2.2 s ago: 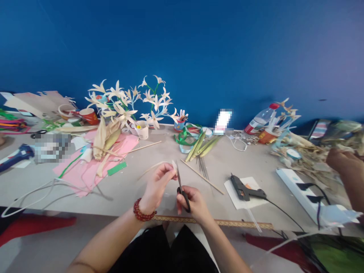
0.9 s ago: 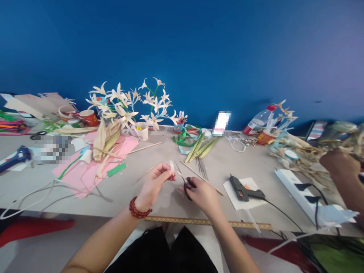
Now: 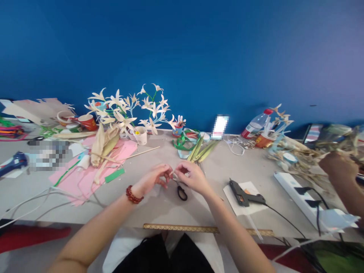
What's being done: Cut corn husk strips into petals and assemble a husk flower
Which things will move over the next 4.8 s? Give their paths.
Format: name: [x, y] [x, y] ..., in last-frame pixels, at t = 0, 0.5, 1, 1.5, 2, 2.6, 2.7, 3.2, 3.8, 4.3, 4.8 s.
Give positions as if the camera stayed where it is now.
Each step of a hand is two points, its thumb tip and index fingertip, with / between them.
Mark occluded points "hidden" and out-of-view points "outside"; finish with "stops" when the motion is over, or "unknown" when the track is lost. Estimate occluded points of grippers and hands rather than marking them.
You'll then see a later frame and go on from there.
wooden stick: [212, 190] [212, 190] [212, 190] [212, 190] [212, 190] [212, 190] [212, 190] [195, 176] [176, 172] [176, 176] [182, 171]
left hand: [172, 170]/[173, 175] [169, 173]/[170, 175] [172, 172]/[172, 175] [173, 173]/[176, 176] [168, 171]/[170, 174] [171, 170]/[169, 174] [171, 170]/[169, 173] [171, 171]/[171, 172] [170, 171]/[171, 173] [172, 174]/[172, 177] [168, 169]/[167, 171]
right hand: [177, 172]/[177, 175] [177, 174]/[177, 177] [177, 171]/[178, 176] [178, 171]/[178, 173] [187, 166]/[186, 165] [183, 173]/[180, 168] [190, 173]/[189, 167] [197, 177]/[197, 179] [174, 170]/[174, 181] [175, 173]/[176, 188] [183, 166]/[180, 177]

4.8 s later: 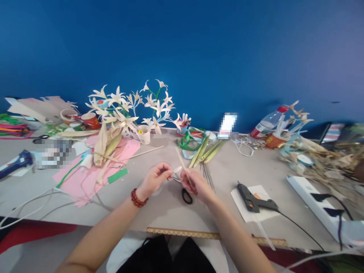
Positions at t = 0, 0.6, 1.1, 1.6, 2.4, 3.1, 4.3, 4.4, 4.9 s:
small corn husk petal: [177, 170] [178, 179] [179, 171] [175, 167] [179, 178] [179, 172] [176, 172] stops
wooden stick: [187, 174] [185, 182] [182, 178] [203, 165] [185, 176] [185, 175] [202, 170] [183, 176] [205, 164]
left hand: [171, 171]/[170, 173] [174, 175]/[174, 178] [174, 173]/[173, 175] [171, 169]/[169, 171] [179, 180]/[177, 177] [175, 172]/[175, 175] [173, 174]/[172, 175] stops
right hand: [187, 168]/[185, 180] [186, 175]/[192, 192] [175, 175]/[179, 187] [200, 161]/[198, 173] [179, 185]/[182, 184] [179, 174]/[179, 179] [195, 170]/[195, 187] [183, 174]/[185, 186] [200, 163]/[198, 180]

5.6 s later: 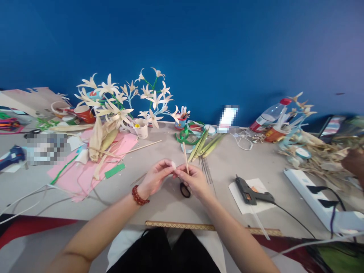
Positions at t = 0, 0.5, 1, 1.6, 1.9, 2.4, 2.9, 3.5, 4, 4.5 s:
small corn husk petal: [173, 165] [178, 172] [178, 175] [177, 176] [178, 177] [179, 176] [180, 175] [178, 174] [165, 156] [163, 149]
wooden stick: [188, 170] [190, 166] [187, 169] [190, 167] [189, 169] [186, 171] [186, 169] [189, 168] [194, 163] [195, 172]
left hand: [173, 168]/[173, 168] [178, 175]/[176, 177] [176, 175]/[176, 178] [174, 176]/[173, 178] [176, 177]/[174, 179] [176, 177]/[174, 179] [176, 175]/[173, 177] [176, 175]/[173, 176] [164, 157]/[164, 158] [159, 152]/[162, 151]
right hand: [177, 171]/[176, 174] [180, 168]/[183, 170] [178, 176]/[181, 174] [184, 173]/[184, 171] [182, 174]/[184, 175] [178, 178]/[180, 178] [178, 176]/[180, 176] [181, 173]/[183, 175] [189, 160]/[187, 163] [191, 170]/[189, 168]

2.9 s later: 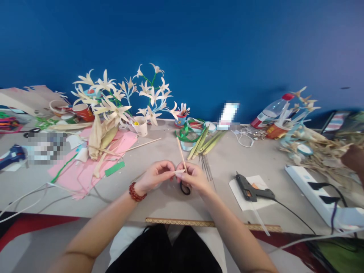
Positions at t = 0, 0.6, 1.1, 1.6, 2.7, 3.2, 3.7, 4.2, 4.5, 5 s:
black-handled scissors: [184, 187] [184, 187] [184, 187] [184, 187] [184, 187] [185, 182] [190, 199] [182, 203] stops
small corn husk petal: [179, 172] [178, 172] [164, 154] [163, 146] stops
wooden stick: [185, 167] [188, 165] [194, 161] [195, 170] [205, 175] stops
pale corn husk strip: hidden hidden [157, 167] [157, 167] [168, 172] [156, 172] [150, 171] [159, 168] [161, 168] [168, 170]
left hand: [175, 173]/[173, 174] [175, 173]/[173, 174] [163, 155]/[164, 156] [158, 150]/[162, 148] [167, 188]/[168, 188] [163, 184]/[160, 187] [159, 177]/[159, 180] [169, 179]/[170, 182] [172, 179]/[171, 183] [176, 185]/[173, 189]
right hand: [178, 174]/[180, 174] [180, 171]/[183, 172] [189, 158]/[186, 160] [191, 168]/[189, 166] [175, 191]/[175, 196] [192, 189]/[191, 185] [192, 203]/[186, 200] [181, 212]/[180, 210] [178, 212]/[187, 213] [185, 214]/[189, 214]

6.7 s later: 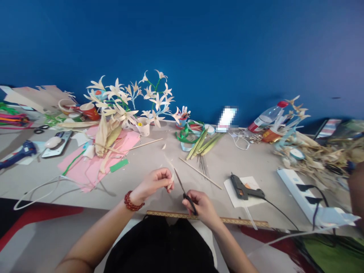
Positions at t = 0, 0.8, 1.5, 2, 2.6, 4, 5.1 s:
black-handled scissors: [184, 193] [190, 173] [193, 174] [182, 194] [183, 194] [183, 189] [180, 192]
pale corn husk strip: [172, 169] [175, 182] [174, 178] [169, 174] [170, 175] [173, 178] [174, 175]
right hand: [183, 199]/[192, 206] [179, 184]/[184, 179] [180, 179]/[184, 177] [183, 206]/[183, 206] [182, 203]/[187, 205] [177, 196]/[184, 196] [176, 201]/[184, 204]

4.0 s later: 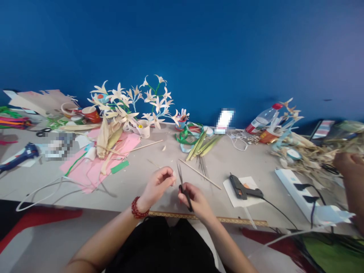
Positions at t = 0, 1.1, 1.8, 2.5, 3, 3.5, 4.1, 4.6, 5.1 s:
black-handled scissors: [183, 188] [180, 191] [190, 180] [197, 179] [194, 180] [184, 192] stops
pale corn husk strip: [173, 177] [173, 175] [180, 190] [180, 181] [179, 183] [174, 174] stops
left hand: [175, 176]/[173, 181] [176, 177]/[173, 180] [177, 192]/[176, 192] [180, 187]/[182, 185] [179, 181]/[178, 186] [175, 175]/[175, 179] stops
right hand: [177, 194]/[184, 195] [176, 199]/[184, 203] [179, 191]/[183, 189] [185, 181]/[187, 184] [181, 185]/[183, 188] [182, 199]/[181, 202] [181, 203]/[180, 206] [181, 202]/[180, 207] [181, 199]/[178, 205]

